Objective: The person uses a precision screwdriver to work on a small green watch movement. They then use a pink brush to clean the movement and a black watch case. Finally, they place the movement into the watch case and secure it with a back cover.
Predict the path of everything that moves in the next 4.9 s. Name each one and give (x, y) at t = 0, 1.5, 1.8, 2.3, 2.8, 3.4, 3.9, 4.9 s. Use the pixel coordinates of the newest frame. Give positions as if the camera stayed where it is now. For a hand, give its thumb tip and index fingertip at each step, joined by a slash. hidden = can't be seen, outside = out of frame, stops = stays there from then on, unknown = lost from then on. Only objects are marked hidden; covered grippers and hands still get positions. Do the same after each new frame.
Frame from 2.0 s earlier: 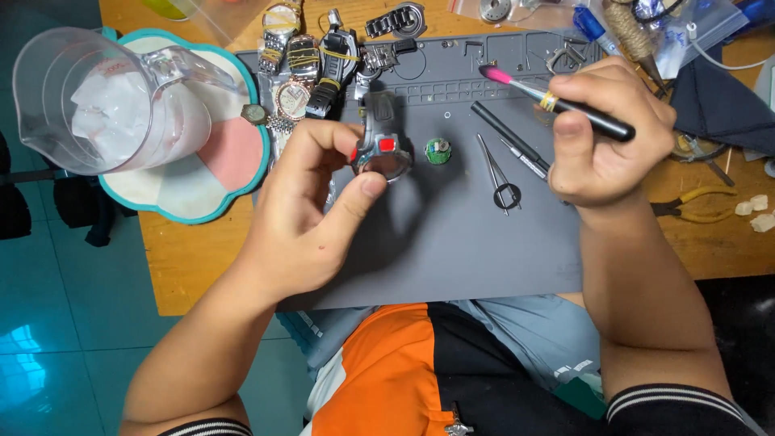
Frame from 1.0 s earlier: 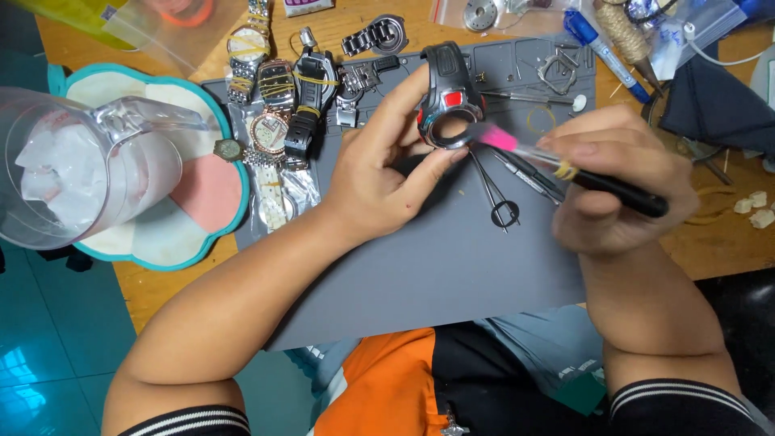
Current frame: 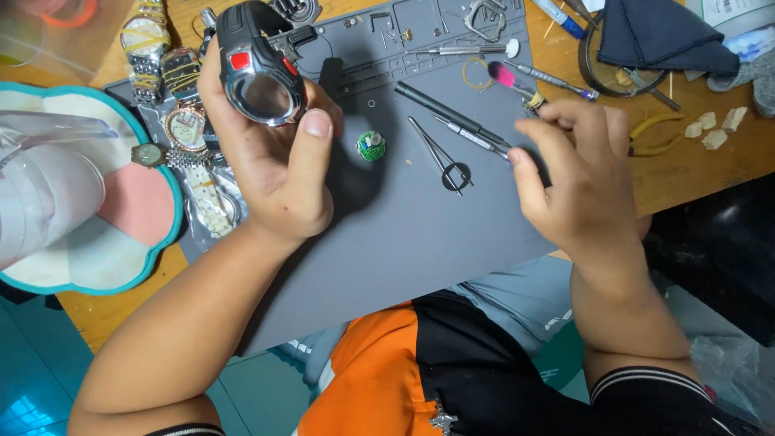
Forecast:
black watch case with strap: (258, 73) (287, 98) (299, 97) (306, 90) (302, 95) (298, 80) (305, 67) (328, 72)
pink brush with black handle: (535, 103) (536, 74) stops
dark grey precision screwdriver: (454, 116) (600, 51) (585, 23) (525, 18) outside outside (532, 6) outside
silver watch bezel ring: (266, 96) (296, 121) (307, 121) (312, 114) (308, 120) (309, 107) (320, 97) (330, 91)
small red watch button: (240, 61) (282, 95) (294, 98) (302, 91) (298, 99) (289, 89) (300, 85) (326, 58)
small metal screwdriver bit: hidden hidden hidden (476, 92) (463, 80) stops
left hand: (318, 113)/(233, 36) (338, 130)/(265, 57) (346, 132)/(285, 59) (350, 127)/(291, 53) (347, 129)/(289, 60) (347, 119)/(293, 52) (353, 111)/(302, 36) (370, 113)/(345, 90)
right hand: (515, 152)/(517, 132) (616, 41)/(604, 4) (574, 51)/(552, 39) (525, 30)/(515, 12) outside outside (548, 12)/outside outside

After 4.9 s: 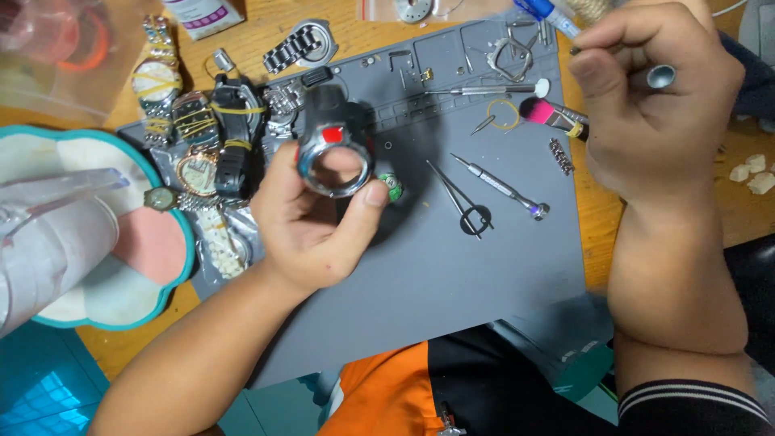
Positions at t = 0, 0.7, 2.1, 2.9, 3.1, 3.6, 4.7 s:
black watch case with strap: (333, 148) (321, 135) (313, 134) (329, 136) (345, 145) (397, 236) (389, 239)
dark grey precision screwdriver: (642, 73) (446, 197) (500, 168) (502, 186) (526, 227) (533, 311) (531, 323)
silver watch bezel ring: (335, 167) (321, 129) (314, 132) (328, 131) (343, 141) (378, 243) (377, 253)
small red watch button: (332, 134) (307, 90) (299, 90) (321, 95) (347, 109) (401, 222) (407, 241)
small red watch button: hidden (333, 166) (325, 171) (335, 169) (343, 180) hidden hidden
left hand: (376, 189)/(350, 165) (379, 191)/(330, 119) (381, 192)/(322, 120) (376, 208)/(345, 127) (320, 186)/(363, 164) (368, 256)/(406, 247) (413, 274)/(407, 234)
right hand: (576, 40)/(584, 45) (403, 171)/(398, 172) (555, 133)/(471, 152) (522, 178)/(465, 168) (503, 228)/(490, 201) (507, 308)/(510, 282) (507, 342)/(491, 282)

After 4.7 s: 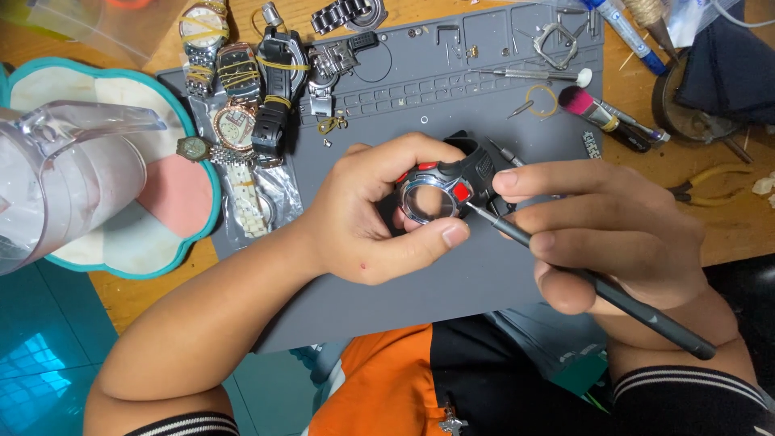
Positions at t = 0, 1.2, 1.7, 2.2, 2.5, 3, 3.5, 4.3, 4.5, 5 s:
black watch case with strap: (443, 188) (430, 187) (437, 183) (432, 179) (429, 176) (425, 174) (418, 178) (425, 151) (419, 134) (423, 154)
dark grey precision screwdriver: (591, 280) (552, 277) (566, 278) (548, 263) (537, 256) (531, 252) (531, 250) (546, 254) (539, 243) (563, 240)
silver watch bezel ring: (429, 201) (419, 200) (430, 196) (420, 189) (416, 186) (411, 183) (407, 186) (413, 163) (415, 146) (414, 169)
small red watch button: (461, 191) (450, 185) (459, 182) (450, 176) (443, 171) (439, 169) (435, 173) (439, 141) (438, 120) (441, 149)
left hand: (465, 225)/(463, 184) (468, 212)/(448, 173) (468, 205)/(448, 166) (466, 220)/(449, 172) (463, 217)/(446, 172) (459, 216)/(447, 173) (459, 217)/(439, 180) (446, 202)/(450, 134) (444, 177)/(440, 117) (452, 198)/(440, 135)
right hand: (564, 296)/(547, 239) (526, 273)/(512, 238) (533, 258)/(518, 235) (534, 269)/(515, 230) (520, 268)/(504, 228) (504, 264)/(497, 224) (504, 260)/(494, 226) (517, 263)/(504, 219) (497, 224)/(493, 204) (519, 226)/(505, 210)

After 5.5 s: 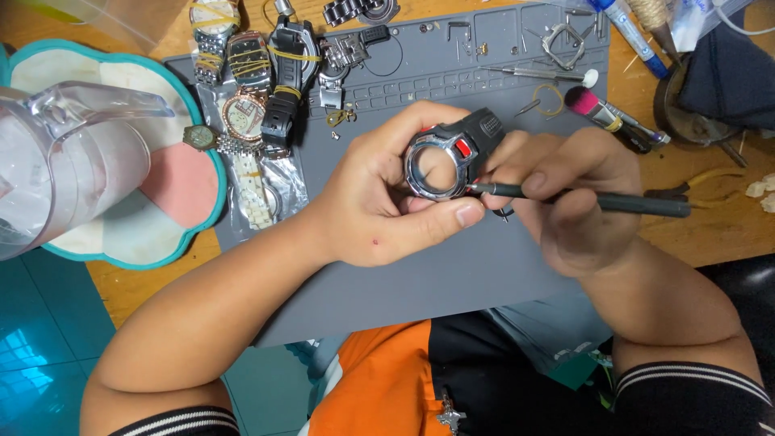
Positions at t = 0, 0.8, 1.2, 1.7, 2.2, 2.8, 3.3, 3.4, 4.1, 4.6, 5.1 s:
black watch case with strap: (448, 155) (452, 128) (487, 138) (489, 131) (488, 133) (464, 143) (448, 133) (450, 133) (341, 121) (364, 113) (432, 145)
dark grey precision screwdriver: (581, 199) (654, 203) (571, 183) (565, 184) (570, 186) (541, 205) (514, 201) (518, 196) (472, 135) (470, 147) (601, 228)
silver watch bezel ring: (435, 167) (443, 143) (492, 162) (493, 154) (496, 154) (477, 176) (467, 168) (468, 168) (449, 115) (440, 126) (446, 117)
small red watch button: (464, 147) (467, 117) (509, 140) (503, 127) (506, 128) (475, 151) (461, 134) (461, 134) (322, 109) (353, 98) (435, 143)
small red watch button: hidden hidden hidden hidden hidden hidden hidden hidden (363, 163) (382, 157) hidden
left hand: (476, 211)/(481, 144) (474, 175)/(471, 90) (467, 185)/(476, 102) (458, 177)/(474, 99) (464, 181)/(495, 109) (459, 160)/(506, 117) (449, 146)/(497, 102) (450, 148)/(496, 103) (281, 122)/(375, 61) (325, 125)/(402, 65) (418, 164)/(466, 109)
right hand: (574, 201)/(532, 193) (684, 237)/(606, 172) (476, 187)/(533, 163) (475, 180)/(527, 153) (478, 177)/(529, 169) (460, 193)/(495, 203) (453, 185)/(478, 181) (453, 184)/(483, 181) (452, 147)/(459, 118) (460, 153)/(456, 134) (567, 218)/(561, 164)

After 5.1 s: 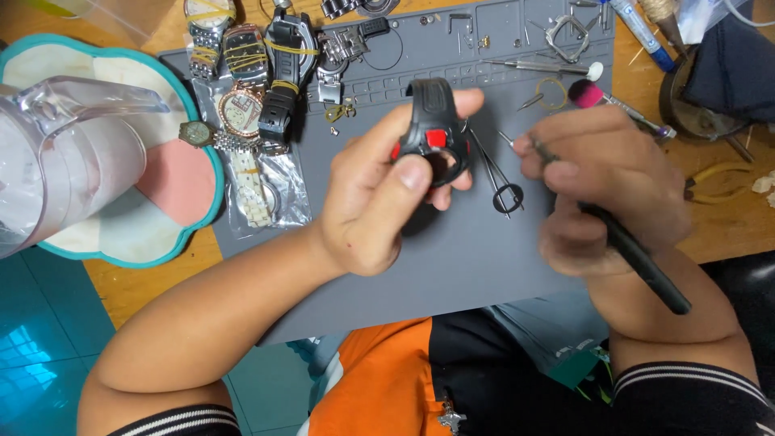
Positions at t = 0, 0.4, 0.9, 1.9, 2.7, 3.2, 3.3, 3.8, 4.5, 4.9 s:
black watch case with strap: (434, 140) (452, 163) (459, 169) (462, 188) (468, 174) (474, 166) (475, 164) (475, 149) (466, 133) (398, 94)
dark grey precision screwdriver: (609, 226) (590, 254) (598, 252) (622, 173) (587, 235) (564, 229) (564, 230) (558, 223) (576, 185) (552, 143)
small red watch button: (436, 138) (457, 173) (461, 186) (468, 209) (479, 187) (487, 188) (489, 188) (494, 173) (495, 149) (485, 110)
left hand: (418, 160)/(469, 103) (448, 180)/(491, 154) (451, 193)/(493, 165) (457, 211)/(472, 210) (471, 194)/(501, 158) (481, 196)/(496, 153) (479, 203)/(504, 137) (476, 194)/(489, 117) (483, 178)/(484, 102) (421, 147)/(397, 46)
right hand: (574, 216)/(567, 160) (538, 248)/(539, 217) (531, 235)/(527, 217) (560, 198)/(535, 190) (504, 214)/(535, 222) (499, 199)/(515, 214) (498, 201)/(515, 214) (513, 190)/(513, 203) (501, 159)/(548, 156) (487, 116)/(516, 108)

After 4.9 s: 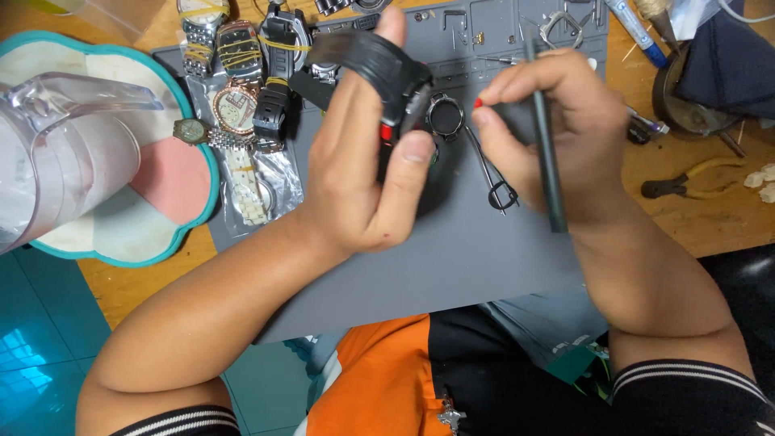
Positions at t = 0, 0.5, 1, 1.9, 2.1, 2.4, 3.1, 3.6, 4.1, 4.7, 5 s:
black watch case with strap: (390, 87) (341, 90) (397, 110) (439, 85) (440, 84) (442, 85) (440, 83) (422, 76) (435, 81) (418, 62) (376, 85)
dark grey precision screwdriver: (545, 136) (489, 139) (484, 182) (594, 216) (593, 209) (588, 211) (570, 176) (553, 166) (490, 179) (543, 172) (508, 120)
small red watch button: (478, 104) hidden hidden hidden hidden hidden hidden hidden hidden (460, 130) (460, 130)
small red watch button: hidden (380, 126) (425, 154) (457, 121) (458, 120) (462, 121) (447, 116) (435, 128) (425, 138) hidden hidden
left hand: (414, 140)/(388, 39) (355, 140)/(323, 19) (403, 163)/(381, 42) (439, 124)/(435, 107) (439, 122)/(430, 106) (441, 124)/(432, 108) (431, 115)/(430, 103) (417, 83)/(417, 85) (397, 86)/(478, 68) (378, 89)/(413, 92) (361, 122)/(383, 112)
right hand: (480, 110)/(508, 101) (456, 121)/(462, 120) (455, 145)/(455, 125) (525, 192)/(535, 165) (524, 186)/(533, 161) (519, 180)/(527, 161) (517, 175)/(505, 147) (500, 164)/(487, 131) (443, 143)/(446, 166) (492, 133)/(495, 159) (498, 97)/(491, 108)

